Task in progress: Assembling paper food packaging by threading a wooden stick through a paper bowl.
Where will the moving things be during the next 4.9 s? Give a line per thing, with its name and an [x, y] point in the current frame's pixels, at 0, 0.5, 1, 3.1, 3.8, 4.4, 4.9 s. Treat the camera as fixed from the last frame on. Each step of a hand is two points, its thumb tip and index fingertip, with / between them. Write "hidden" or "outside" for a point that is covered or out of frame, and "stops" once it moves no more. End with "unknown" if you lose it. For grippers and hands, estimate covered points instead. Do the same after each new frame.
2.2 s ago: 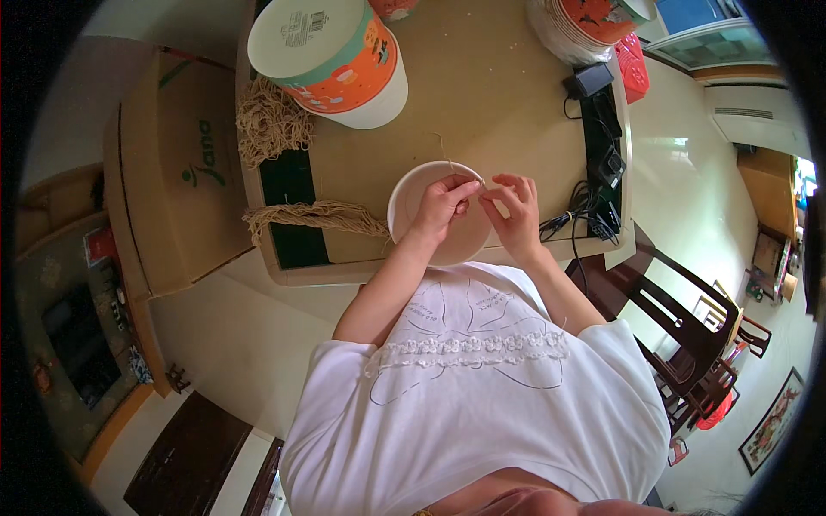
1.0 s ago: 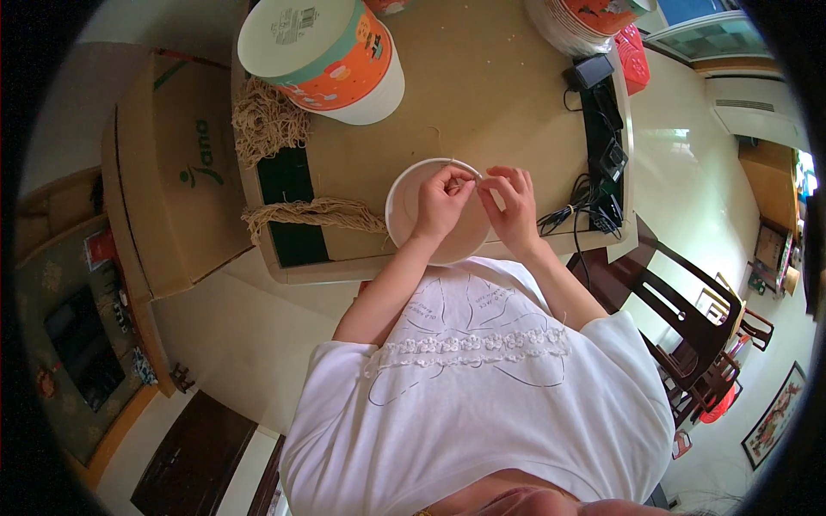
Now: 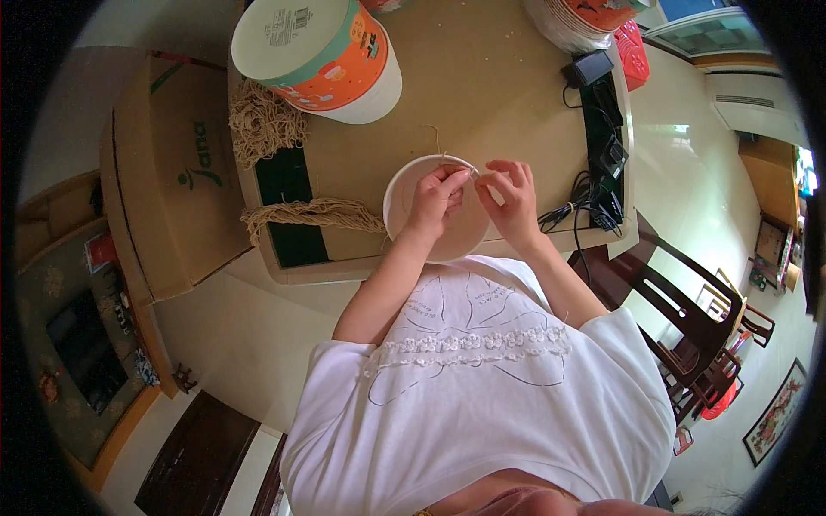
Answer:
right hand: [484, 187]/[485, 180] [482, 192]/[481, 184] [486, 181]/[488, 174] [487, 194]/[487, 183] [487, 170]/[489, 163] [484, 178]/[483, 171] [484, 179]/[484, 172]

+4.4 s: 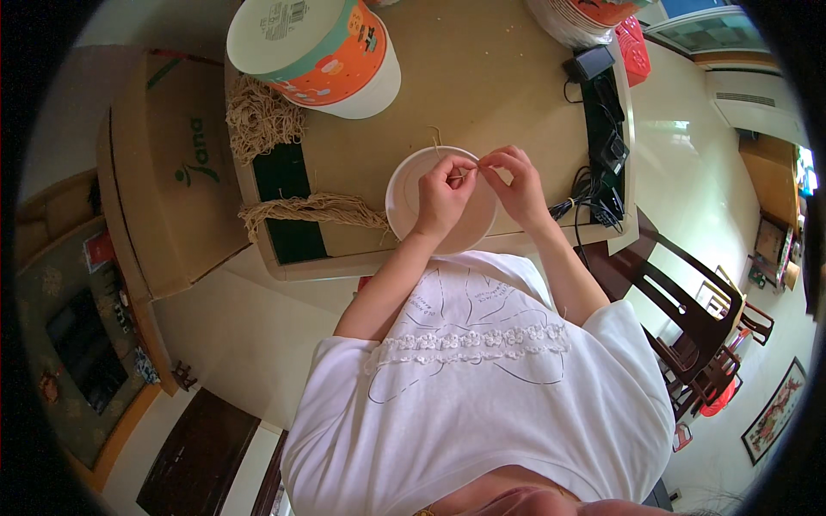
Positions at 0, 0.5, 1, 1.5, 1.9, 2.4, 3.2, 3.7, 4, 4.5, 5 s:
single strand of tan twine: [458, 174] [458, 174] [448, 163] stops

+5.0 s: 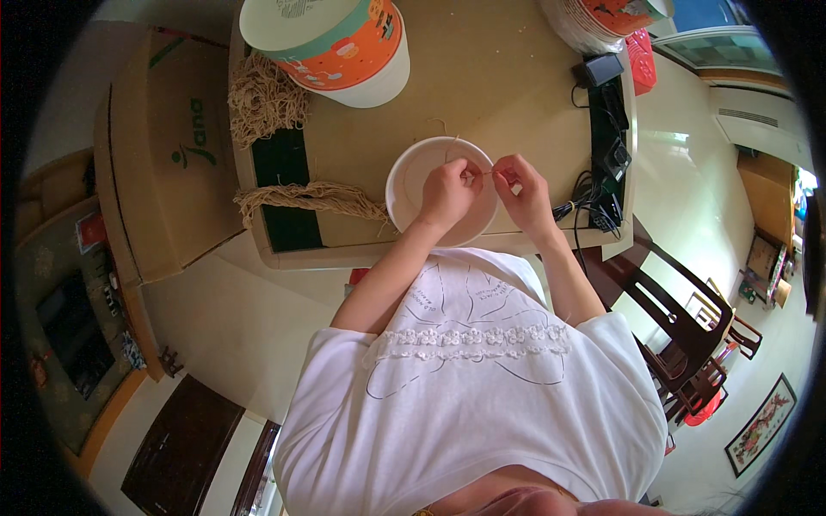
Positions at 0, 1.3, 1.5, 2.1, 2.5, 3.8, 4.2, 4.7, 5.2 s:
white paper bowl: [441, 192] [441, 194] [438, 196] [440, 199] [455, 179] [431, 186] [430, 189] [434, 190] [439, 192]
single strand of tan twine: [450, 160] [461, 178] [460, 174] [466, 179] [481, 176] [464, 146] [472, 154] [476, 155] [482, 160]
left hand: [480, 178]/[474, 174] [473, 182]/[470, 180] [480, 176]/[477, 174] [479, 182]/[474, 182] [478, 182]/[475, 180] [497, 162]/[494, 158] [486, 159]/[481, 152] [491, 163]/[487, 158] [496, 161]/[491, 156]
right hand: [498, 177]/[499, 170] [492, 187]/[500, 169] [490, 187]/[496, 172] [489, 184]/[495, 171] [505, 168]/[509, 156] [502, 170]/[509, 163] stops

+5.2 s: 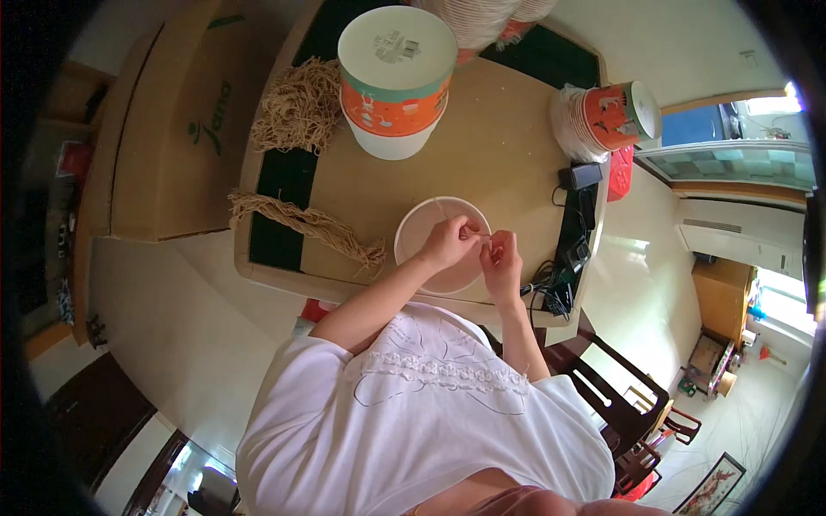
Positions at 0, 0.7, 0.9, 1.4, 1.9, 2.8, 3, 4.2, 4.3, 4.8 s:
white paper bowl: [443, 245] [465, 226] [494, 203] [509, 193] [586, 216] [586, 216] [586, 216] [414, 233] [410, 233] [408, 235]
single strand of tan twine: [466, 232] [474, 234] [456, 238] [458, 237] [467, 225] [435, 236] [423, 234] [468, 224] [469, 223] [426, 233]
left hand: [477, 235]/[474, 231] [455, 248]/[449, 251] [418, 268]/[414, 268] [422, 300]/[421, 296] [450, 273]/[450, 272] [421, 261]/[415, 259] [405, 267]/[401, 257] [477, 225]/[474, 220] stops
right hand: [486, 246]/[493, 239] [503, 228]/[510, 223] [523, 197]/[530, 190] [516, 169]/[521, 159] [451, 293]/[450, 280] [446, 280]/[444, 274] [481, 252]/[480, 245] [491, 225]/[487, 218] stops

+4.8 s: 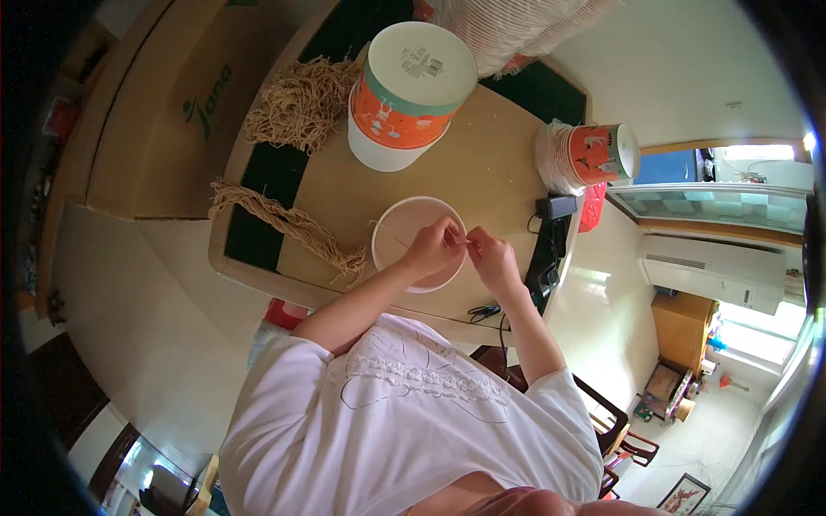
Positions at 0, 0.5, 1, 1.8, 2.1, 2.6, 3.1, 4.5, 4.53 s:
single strand of tan twine: [408, 246] [403, 242] [403, 242] [406, 245] [405, 246] [402, 247] [449, 250] [391, 250] [391, 251]
left hand: [462, 243]/[458, 238] [461, 245]/[458, 244] [459, 246]/[456, 242] [462, 253]/[461, 249] [461, 253]/[458, 250] [456, 254]/[455, 248] [452, 253]/[450, 247] [448, 259]/[445, 253] [447, 259]/[444, 253]
right hand: [471, 245]/[471, 240] [469, 248]/[468, 242] [472, 247]/[474, 243] [471, 252]/[472, 250] [472, 252]/[473, 248] [464, 263]/[470, 250] [455, 263]/[466, 255] stops

